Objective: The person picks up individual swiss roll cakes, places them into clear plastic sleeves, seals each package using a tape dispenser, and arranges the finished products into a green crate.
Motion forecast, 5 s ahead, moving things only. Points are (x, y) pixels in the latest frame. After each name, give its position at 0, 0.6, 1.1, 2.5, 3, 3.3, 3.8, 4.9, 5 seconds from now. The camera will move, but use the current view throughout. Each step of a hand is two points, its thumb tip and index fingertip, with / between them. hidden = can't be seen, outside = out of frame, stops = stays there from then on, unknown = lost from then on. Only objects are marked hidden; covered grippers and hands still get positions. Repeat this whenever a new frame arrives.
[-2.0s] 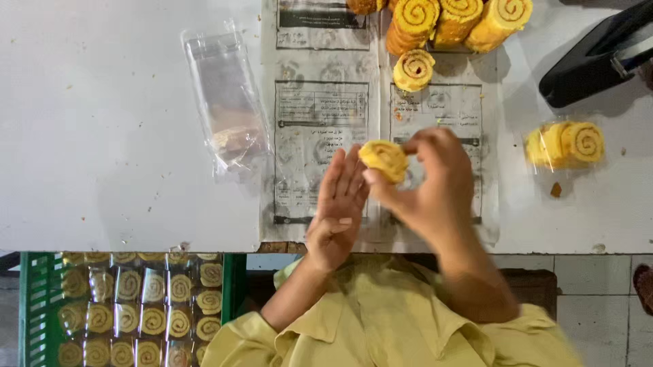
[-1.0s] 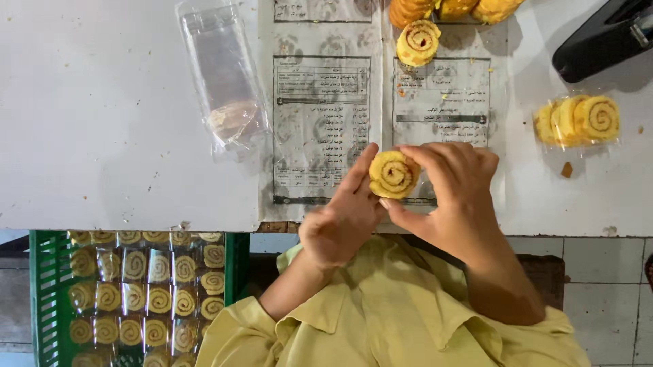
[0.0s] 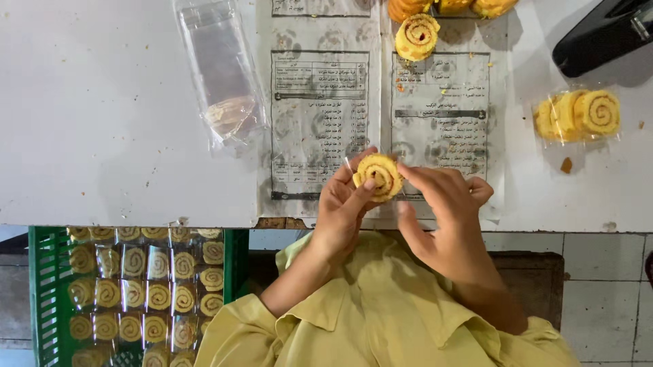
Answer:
yellow swiss roll slice: (377, 177) (381, 195) (382, 194) (400, 212) (347, 175) (357, 175) (379, 179) (390, 192) (389, 190)
clear plastic sleeve: (382, 178) (394, 195) (387, 196) (400, 213) (348, 174) (358, 172) (381, 177) (390, 187) (389, 186)
left hand: (373, 181)/(372, 153) (375, 199)/(368, 156) (383, 208)/(369, 158) (394, 224)/(395, 201) (343, 180)/(340, 177) (355, 177)/(351, 171) (377, 185)/(371, 177) (388, 197)/(380, 190) (389, 197)/(381, 187)
right hand: (399, 205)/(394, 168) (437, 181)/(427, 188) (394, 216)/(411, 233) (409, 219)/(409, 207) (469, 169)/(485, 182) (474, 167)/(463, 162) (433, 173)/(427, 147) (415, 203)/(419, 160) (414, 199)/(424, 155)

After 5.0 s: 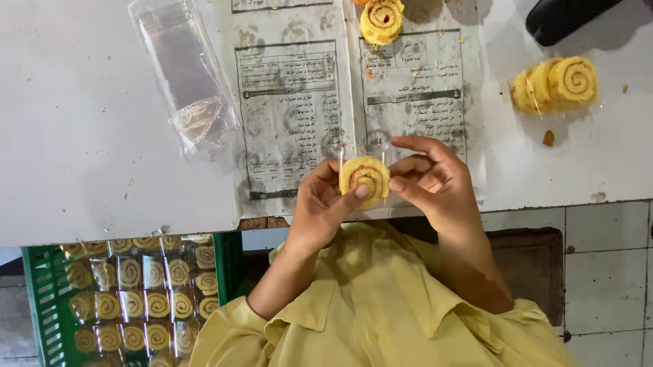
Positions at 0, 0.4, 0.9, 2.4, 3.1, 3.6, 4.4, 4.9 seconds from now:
yellow swiss roll slice: (365, 180) (353, 174) (351, 169) (339, 170) (378, 157) (398, 144) (399, 148) (402, 173)
clear plastic sleeve: (365, 176) (355, 174) (354, 169) (342, 170) (380, 155) (399, 144) (402, 147) (403, 173)
left hand: (365, 187)/(357, 177) (357, 180)/(343, 171) (350, 176)/(339, 172) (337, 177)/(332, 168) (385, 170)/(376, 152) (399, 156)/(389, 141) (400, 158)/(389, 148) (397, 178)/(392, 167)
right hand: (391, 187)/(398, 141) (433, 145)/(436, 157) outside (580, 4)/(581, 14) (442, 177)/(440, 172) (446, 170)/(431, 143) (443, 175)/(464, 66) (475, 176)/(489, 81)

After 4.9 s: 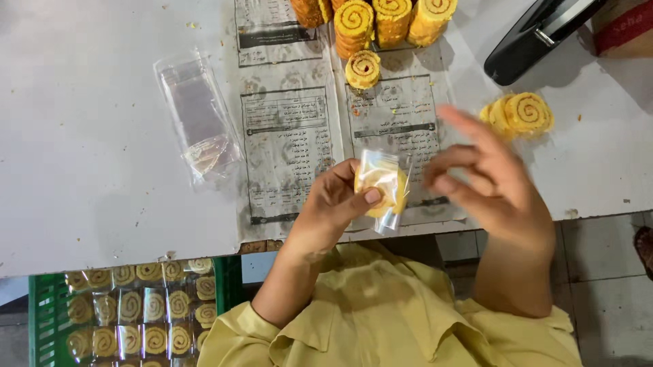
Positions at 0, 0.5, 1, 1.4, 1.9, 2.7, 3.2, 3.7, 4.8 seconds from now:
yellow swiss roll slice: (382, 190) (382, 195) (379, 191) (373, 188) (377, 189) (410, 224) (516, 166) (549, 114) (549, 114)
clear plastic sleeve: (383, 190) (384, 193) (380, 191) (374, 189) (376, 189) (412, 224) (519, 162) (551, 115) (551, 115)
left hand: (378, 194)/(374, 186) (382, 205)/(374, 189) (378, 202)/(368, 181) (372, 200)/(361, 181) (379, 202)/(367, 181) (411, 230)/(410, 216) (436, 201)/(438, 180) (448, 190)/(459, 182) (283, 240)/(312, 163)
right hand: (440, 187)/(442, 112) (452, 214)/(417, 177) (413, 198)/(414, 226) (453, 185)/(459, 212) (398, 186)/(410, 209) (442, 256)/(401, 159) (525, 169)/(521, 164) (602, 104)/(608, 94) (377, 146)/(414, 91)

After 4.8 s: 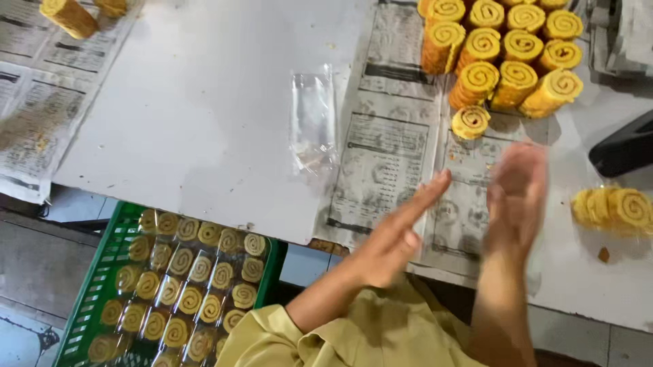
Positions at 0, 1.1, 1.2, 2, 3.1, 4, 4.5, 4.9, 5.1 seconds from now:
yellow swiss roll slice: (471, 120) (471, 120) (471, 120) (471, 120) (471, 120) (476, 117) (476, 181) (472, 187) (466, 186)
clear plastic sleeve: hidden hidden hidden (327, 207) (397, 229) (383, 212) (384, 207) (391, 213) (393, 214)
left hand: (415, 238)/(444, 183) (357, 186)/(353, 163) (339, 183)/(332, 185) (324, 198)/(324, 201) (377, 207)/(409, 191) (362, 200)/(391, 181) (361, 195)/(393, 175) (365, 199)/(400, 183) (374, 198)/(405, 185)
right hand: (494, 189)/(538, 152) (560, 253)/(450, 219) (582, 258)/(507, 196) (518, 229)/(479, 193) (456, 137)/(496, 108) (461, 130)/(489, 127) (451, 184)/(498, 191) (499, 210)/(460, 170) (496, 203)/(460, 189)

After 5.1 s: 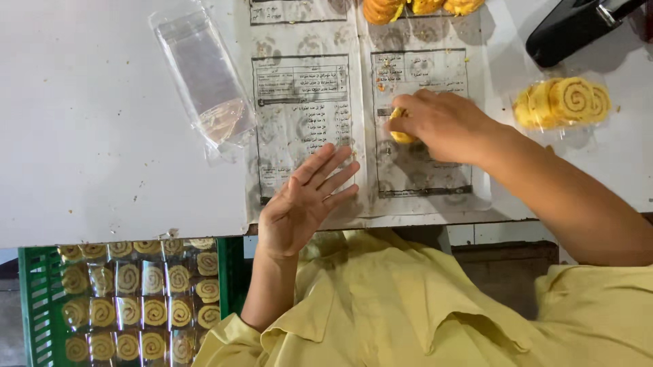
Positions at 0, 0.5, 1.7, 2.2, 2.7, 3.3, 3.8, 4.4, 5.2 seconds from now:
yellow swiss roll slice: (403, 123) (412, 114) (366, 166) (368, 171) (354, 186) (356, 195) (357, 193) (361, 193) (360, 187)
clear plastic sleeve: (323, 187) (326, 186) (346, 188) (348, 190) (358, 183) (361, 191) (369, 191) (366, 195) (363, 190)
left hand: (293, 177)/(331, 147) (301, 177)/(338, 148) (308, 179)/(350, 150) (314, 184)/(354, 150) (347, 189)/(353, 154) (358, 196)/(354, 156) (360, 195)/(348, 156) (371, 206)/(360, 159) (346, 195)/(346, 152)
right hand: (438, 135)/(398, 128) (427, 137)/(402, 105) (351, 190)/(387, 148) (369, 191)/(388, 160) (367, 210)/(377, 180) (424, 176)/(434, 145) (400, 190)/(412, 208) (361, 225)/(375, 220) (374, 211)/(365, 204)

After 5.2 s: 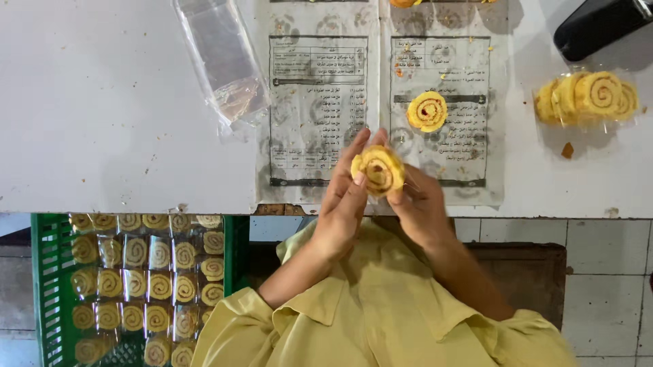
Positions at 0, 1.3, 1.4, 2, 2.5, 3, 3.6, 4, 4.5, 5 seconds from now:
left hand: (363, 176)/(365, 133) (377, 188)/(377, 164) (378, 187)/(376, 165) (366, 183)/(358, 165) (381, 180)/(370, 168) (381, 178)/(374, 164) (378, 174)/(367, 160) (376, 173)/(368, 154) (372, 175)/(366, 160) (382, 174)/(372, 153)
right hand: (390, 196)/(380, 190) (410, 186)/(405, 201) (406, 187)/(404, 200) (506, 157)/(505, 146) (513, 157)/(504, 146) (600, 114)/(597, 75) outside outside/(612, 28) (594, 29)/(593, 37) (595, 53)/(594, 62)

